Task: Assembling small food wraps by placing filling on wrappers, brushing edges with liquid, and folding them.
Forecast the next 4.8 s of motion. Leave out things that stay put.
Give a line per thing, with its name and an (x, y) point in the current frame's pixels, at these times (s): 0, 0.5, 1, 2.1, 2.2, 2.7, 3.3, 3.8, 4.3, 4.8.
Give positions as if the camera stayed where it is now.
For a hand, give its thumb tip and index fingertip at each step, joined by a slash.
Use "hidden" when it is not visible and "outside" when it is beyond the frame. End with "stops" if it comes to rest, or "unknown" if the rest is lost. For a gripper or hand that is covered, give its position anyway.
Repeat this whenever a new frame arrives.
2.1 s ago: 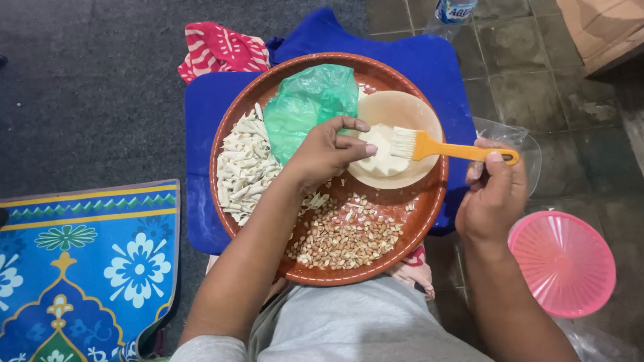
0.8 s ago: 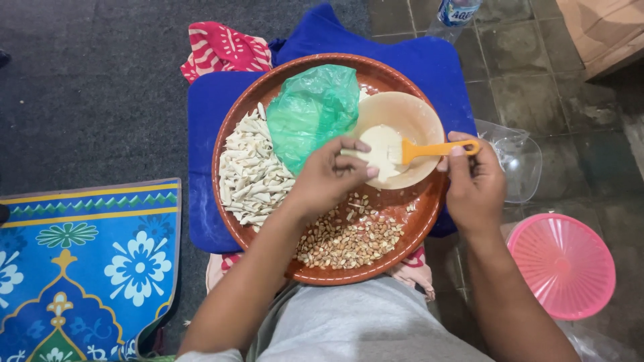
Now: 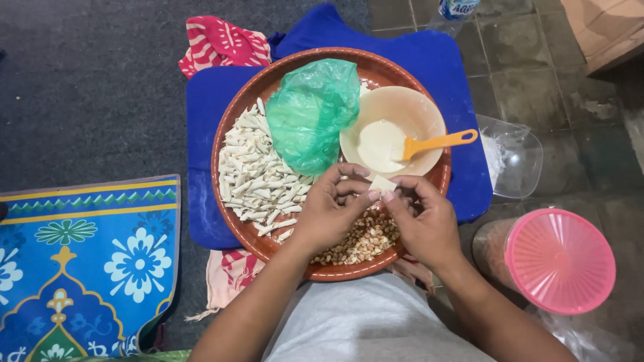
small square dough wrapper: (383, 186) (386, 188) (387, 190) (379, 190) (378, 189) (375, 191) (371, 201) stops
left hand: (376, 196)/(365, 175) (375, 198)/(369, 177) (365, 200)/(363, 169) (370, 197)/(356, 169) (370, 197)/(355, 168) (370, 197)/(358, 171) (369, 211)/(357, 178) stops
right hand: (387, 199)/(391, 185) (387, 198)/(392, 186) (390, 196)/(392, 186) (389, 198)/(386, 187) (387, 199)/(384, 188) (382, 202)/(379, 193) (388, 215)/(372, 205) (390, 217)/(372, 204) (384, 207)/(379, 200) (380, 207)/(379, 200)

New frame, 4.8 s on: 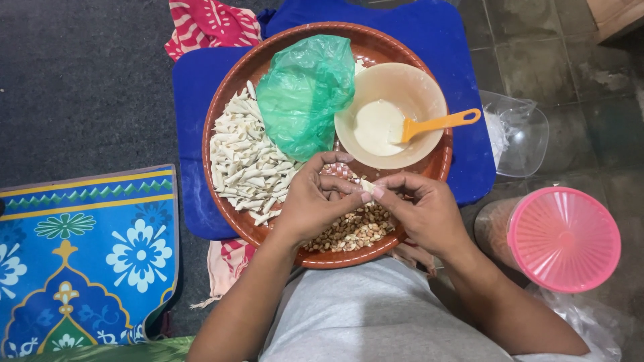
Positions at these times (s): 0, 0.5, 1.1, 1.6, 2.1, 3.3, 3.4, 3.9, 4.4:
left hand: (364, 198)/(348, 162) (358, 193)/(351, 162) (357, 192)/(347, 161) (357, 200)/(351, 163) (355, 203)/(350, 160) (352, 196)/(338, 157) (352, 196)/(338, 157) (350, 195)/(336, 158) (358, 199)/(340, 159)
right hand: (377, 195)/(376, 186) (381, 191)/(380, 187) (375, 196)/(377, 179) (369, 203)/(372, 173) (370, 203)/(370, 186) (367, 206)/(367, 190) (372, 199)/(366, 190) (368, 204)/(365, 190) (370, 197)/(371, 191)

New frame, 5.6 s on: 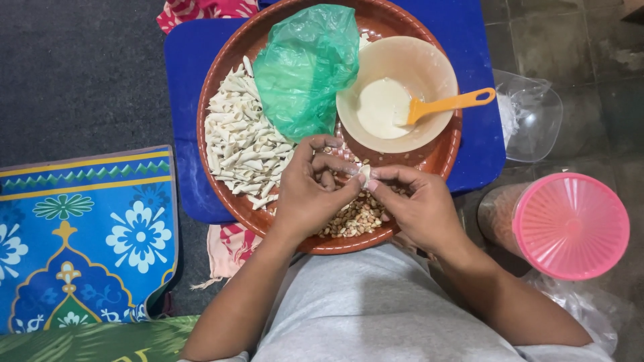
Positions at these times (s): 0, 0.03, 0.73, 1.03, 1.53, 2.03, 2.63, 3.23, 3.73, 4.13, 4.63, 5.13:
small square dough wrapper: (364, 175) (364, 175) (372, 177) (372, 177) (373, 190) (374, 190) (370, 187) (375, 180) (383, 167) (382, 166) (379, 166) (369, 166)
left hand: (358, 179)/(338, 145) (360, 180)/(338, 146) (366, 183)/(352, 152) (360, 184)/(350, 151) (365, 196)/(350, 156) (364, 194)/(354, 160) (361, 192)/(347, 157) (364, 186)/(348, 158) (379, 192)/(359, 166) (380, 187)/(373, 176) (373, 179)/(371, 173) (366, 176)/(361, 167)
right hand: (372, 189)/(369, 177) (372, 188)/(370, 177) (381, 190)/(377, 173) (383, 191)/(379, 173) (381, 202)/(375, 186) (381, 198)/(376, 184) (381, 196)/(372, 192) (383, 182)/(377, 178) (392, 167)/(382, 163) (389, 169)/(384, 164) (380, 175)/(380, 167) (378, 182)/(373, 168)

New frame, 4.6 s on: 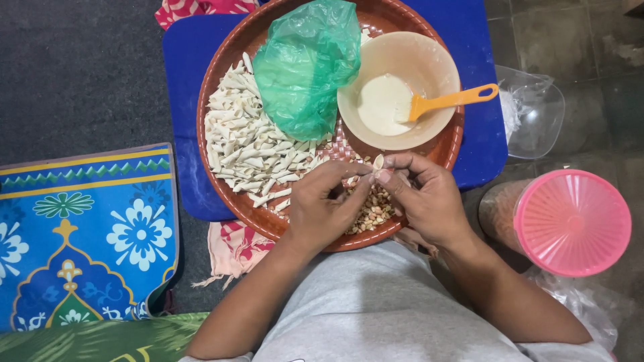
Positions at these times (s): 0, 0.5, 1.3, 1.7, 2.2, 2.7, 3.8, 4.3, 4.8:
small square dough wrapper: (377, 165) (368, 165) (221, 168) hidden hidden hidden hidden hidden hidden
green plastic bag: (306, 66) (306, 66) (306, 66) (306, 66) (306, 66) (303, 59) (292, 62) (290, 65) (287, 70)
left hand: (371, 178)/(370, 173) (365, 175)/(360, 166) (224, 178)/(215, 171) (239, 195)/(234, 191) (241, 170)/(232, 159) (302, 104)/(293, 96) (319, 132)/(324, 101) (265, 83)/(269, 81) (255, 73)/(258, 71)
right hand: (379, 174)/(379, 166) (377, 181)/(372, 167) (375, 183)/(372, 164) (370, 185)/(366, 167) (351, 210)/(347, 186) (354, 222)/(349, 209) (342, 222)/(339, 216) stops

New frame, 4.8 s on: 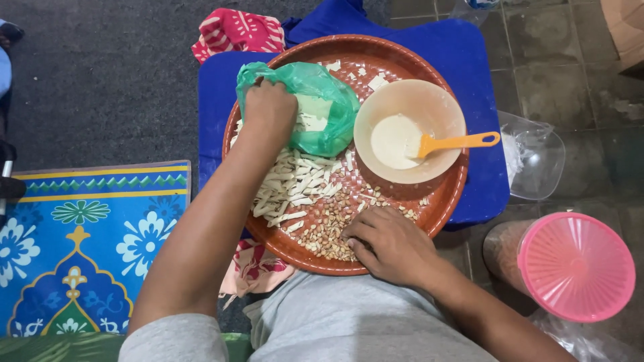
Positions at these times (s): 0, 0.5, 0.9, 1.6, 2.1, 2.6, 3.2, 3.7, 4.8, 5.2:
orange pastry brush: (454, 143) (454, 143) (454, 143) (454, 143) (454, 143) (438, 156) (441, 168) (443, 166) (465, 158) (467, 157)
small square dough wrapper: hidden hidden (301, 95) (311, 124) (347, 155) (375, 155) (381, 154) (394, 153) (389, 151) (388, 149)
left hand: (281, 104)/(284, 103) (281, 108)/(280, 107) (289, 101)/(296, 96) (306, 119)/(310, 116) (335, 151)/(331, 144) (364, 158)/(358, 148) (371, 154)/(359, 147) (382, 151)/(368, 144) (376, 148)/(364, 136) (375, 148)/(363, 133)
right hand: (352, 243)/(351, 237) (352, 243)/(350, 238) (349, 243)/(347, 237) (358, 231)/(354, 226) (450, 156)/(515, 137) (444, 155)/(448, 147) (457, 193)/(461, 168) (462, 193)/(456, 175) (495, 176)/(487, 160) (502, 166)/(491, 152)

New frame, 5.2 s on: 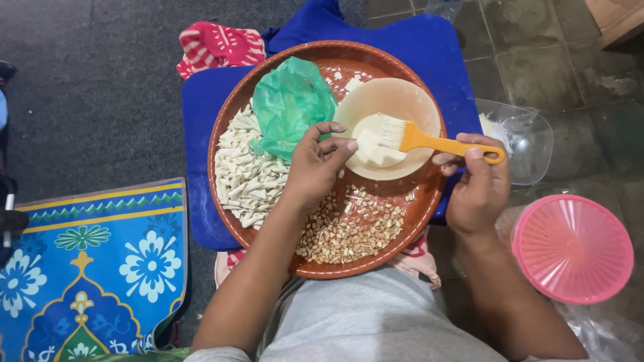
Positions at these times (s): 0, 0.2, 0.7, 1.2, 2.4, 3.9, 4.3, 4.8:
orange pastry brush: (441, 145) (435, 147) (428, 151) (436, 133) (425, 123) stops
small square dough wrapper: (366, 145) (367, 148) (367, 149) (363, 149) (351, 151) (357, 151) (350, 146) (347, 147)
left hand: (353, 145)/(341, 131) (356, 147)/(343, 130) (355, 146)/(344, 126) (349, 149)/(339, 133) (337, 153)/(336, 141) (345, 156)/(332, 146) (338, 152)/(326, 141) (335, 153)/(321, 142)
right hand: (475, 150)/(464, 137) (470, 147)/(455, 137) (461, 151)/(447, 141) (456, 131)/(445, 125) (362, 218)/(371, 209) (387, 206)/(379, 195) (381, 222)/(377, 214) (354, 212)/(360, 205)

